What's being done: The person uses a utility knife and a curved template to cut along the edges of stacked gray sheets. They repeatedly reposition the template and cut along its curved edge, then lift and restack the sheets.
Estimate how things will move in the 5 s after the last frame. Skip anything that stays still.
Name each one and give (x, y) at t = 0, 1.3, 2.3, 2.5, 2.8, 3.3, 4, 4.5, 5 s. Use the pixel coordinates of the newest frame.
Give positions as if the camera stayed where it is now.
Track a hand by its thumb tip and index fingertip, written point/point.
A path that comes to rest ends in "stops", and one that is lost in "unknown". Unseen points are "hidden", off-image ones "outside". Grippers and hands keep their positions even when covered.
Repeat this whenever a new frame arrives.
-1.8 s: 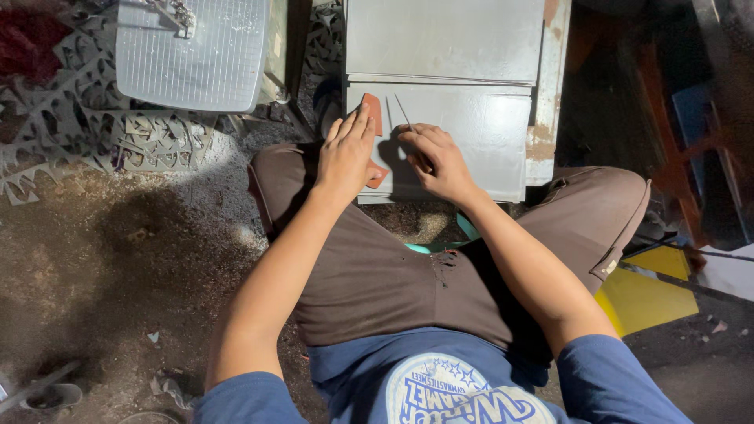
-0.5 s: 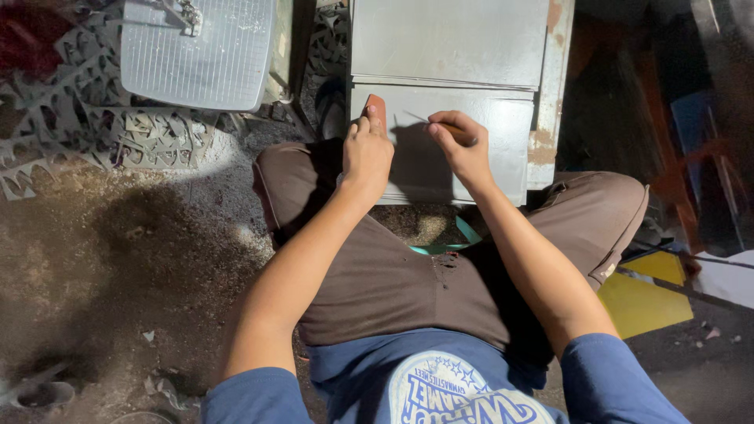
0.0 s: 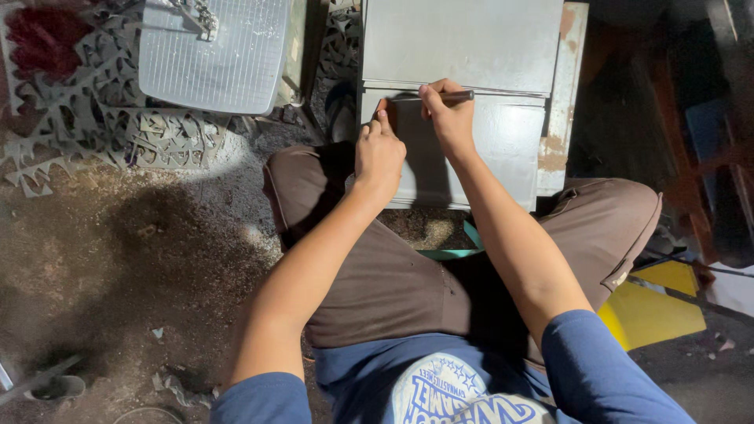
thin scribing knife with dark handle: (436, 97) (426, 96) (432, 115) (431, 125) (431, 140) (429, 155) (429, 160) (426, 157) (417, 156)
left hand: (383, 156)/(380, 129) (381, 152)/(380, 133) (386, 177)/(377, 132) (379, 169)/(380, 141) (378, 147)/(381, 125) (378, 146)/(381, 126) (379, 141)/(380, 125) (375, 168)/(382, 122) (372, 164)/(382, 122)
right hand: (421, 86)/(424, 99) (411, 86)/(414, 101) (418, 105)/(418, 116) (418, 113)/(416, 123) (417, 128)/(416, 137) (416, 144)/(415, 151) (415, 147)/(413, 155) (414, 148)/(411, 154) (403, 148)/(402, 156)

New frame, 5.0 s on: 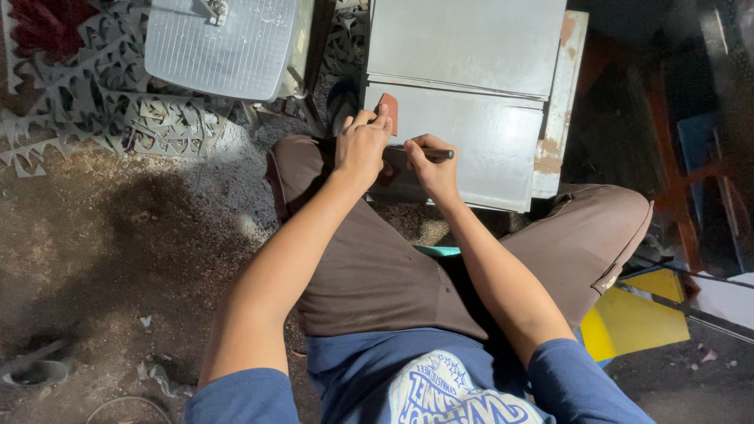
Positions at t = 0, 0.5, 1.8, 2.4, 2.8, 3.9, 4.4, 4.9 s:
curved reddish-brown template: (391, 120) (391, 121) (389, 119) (389, 121) (391, 119) (390, 109) (371, 143) (370, 144)
thin scribing knife with dark handle: (422, 151) (424, 141) (426, 153) (413, 167) (426, 161) (461, 159) (375, 72) (351, 94)
left hand: (376, 158)/(388, 116) (377, 157)/(388, 113) (375, 155)/(385, 114) (382, 127)/(383, 107) (379, 160)/(387, 113) (388, 138)/(386, 130) (393, 149)/(393, 122) (392, 168)/(399, 148)
right hand: (408, 143)/(406, 151) (410, 135)/(406, 140) (413, 143)/(411, 147) (398, 153)/(397, 158) (413, 154)/(412, 162) (441, 146)/(437, 152) (363, 88)/(370, 90) (346, 108)/(353, 104)

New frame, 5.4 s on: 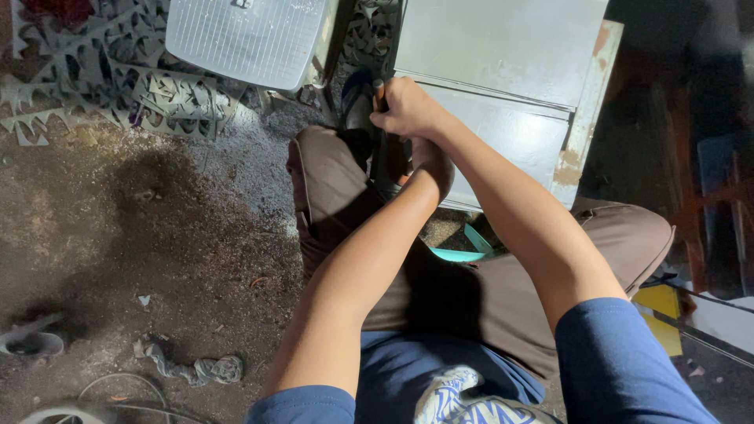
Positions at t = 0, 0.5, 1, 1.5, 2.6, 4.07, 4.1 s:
curved reddish-brown template: (396, 153) (398, 156) (399, 155) (399, 152) (411, 135) hidden hidden
thin scribing knife with dark handle: (379, 101) (387, 97) (396, 83) (411, 68) (466, 208) (379, 199) (380, 199)
left hand: (416, 179)/(426, 159) (414, 178)/(426, 159) (421, 177)/(429, 154) (419, 167)/(425, 138) (408, 154)/(414, 140) (415, 128)/(416, 132) (415, 129)/(416, 132)
right hand: (377, 118)/(383, 112) (383, 106)/(391, 103) (391, 88)/(402, 90) (408, 74)/(414, 80) (456, 197)/(453, 188) (384, 194)/(382, 172) (384, 194)/(382, 172)

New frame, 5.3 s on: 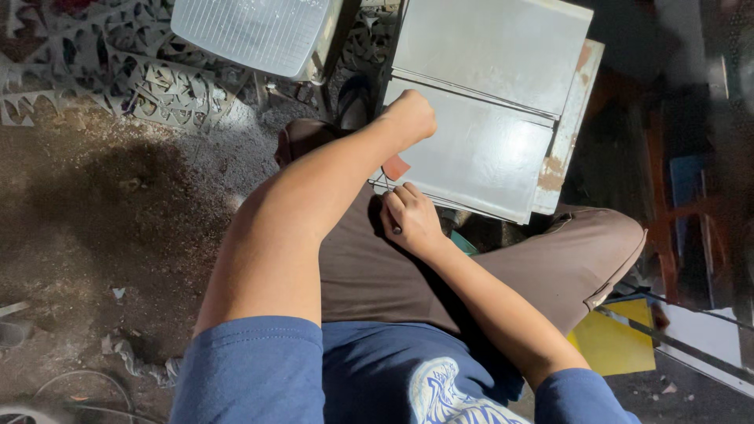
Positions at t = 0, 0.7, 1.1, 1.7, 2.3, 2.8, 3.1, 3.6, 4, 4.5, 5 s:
thin scribing knife with dark handle: (392, 210) (408, 211) (413, 211) (437, 179) (448, 172) (456, 173) (549, 162) (450, 173) (446, 172) (445, 172) (477, 166)
right hand: (387, 210)/(392, 207) (402, 213)/(403, 208) (408, 213)/(405, 205) (427, 176)/(421, 180) (438, 165)/(430, 170) (448, 159)/(439, 163) (534, 151)/(521, 150) (441, 167)/(433, 172) (437, 165)/(430, 170) (437, 166)/(429, 171) (625, 221)/(619, 208)

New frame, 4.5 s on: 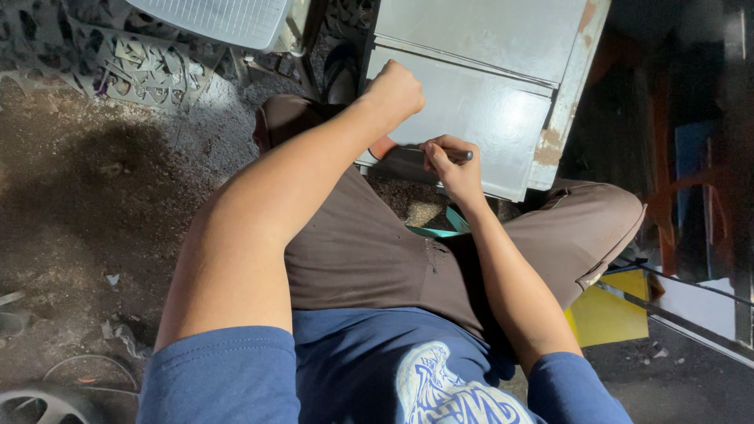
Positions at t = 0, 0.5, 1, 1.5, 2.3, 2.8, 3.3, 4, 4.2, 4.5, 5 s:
curved reddish-brown template: (382, 146) (383, 147) (390, 113) (507, 122) (430, 121) (430, 118) (429, 141) (431, 112) stops
thin scribing knife with dark handle: (439, 152) (473, 144) (513, 136) (567, 136) (441, 149) (474, 132) (487, 140) (446, 117) (446, 117) (447, 116) (447, 123)
left hand: (393, 104)/(395, 106) (392, 106)/(396, 108) (388, 129)/(394, 120) (477, 162)/(494, 132) (436, 115)/(428, 95) (431, 115)/(430, 83) (410, 134)/(401, 114) (392, 74)/(423, 61) (395, 79)/(427, 69) (393, 84)/(424, 74) (393, 85)/(419, 77)
right hand: (430, 145)/(423, 151) (630, 212)/(624, 197) (501, 130)/(503, 113) (556, 127)/(561, 113) (429, 166)/(439, 130) (446, 151)/(473, 119) (471, 140)/(497, 120) (436, 143)/(441, 108) (438, 142)/(441, 109) (441, 142)/(441, 107) (432, 153)/(441, 116)

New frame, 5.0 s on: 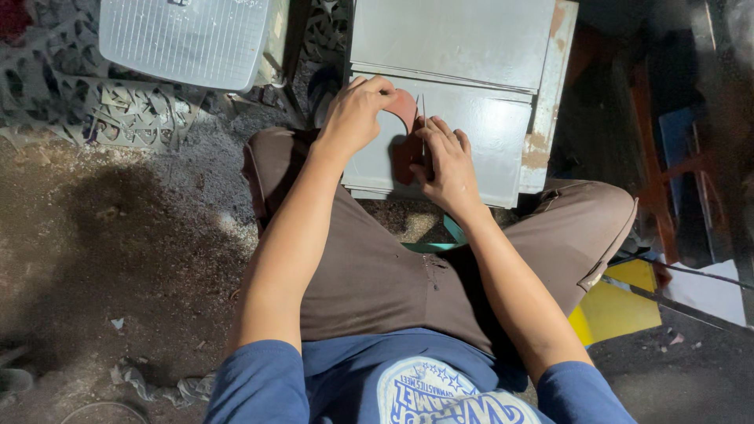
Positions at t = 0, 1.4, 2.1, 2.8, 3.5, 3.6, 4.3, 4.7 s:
left hand: (371, 108)/(395, 98) (369, 107)/(395, 98) (370, 108)/(397, 97) (370, 105)/(394, 97) (373, 105)/(395, 96) (374, 105)/(394, 96) (384, 116)/(392, 105) (381, 114)/(392, 104)

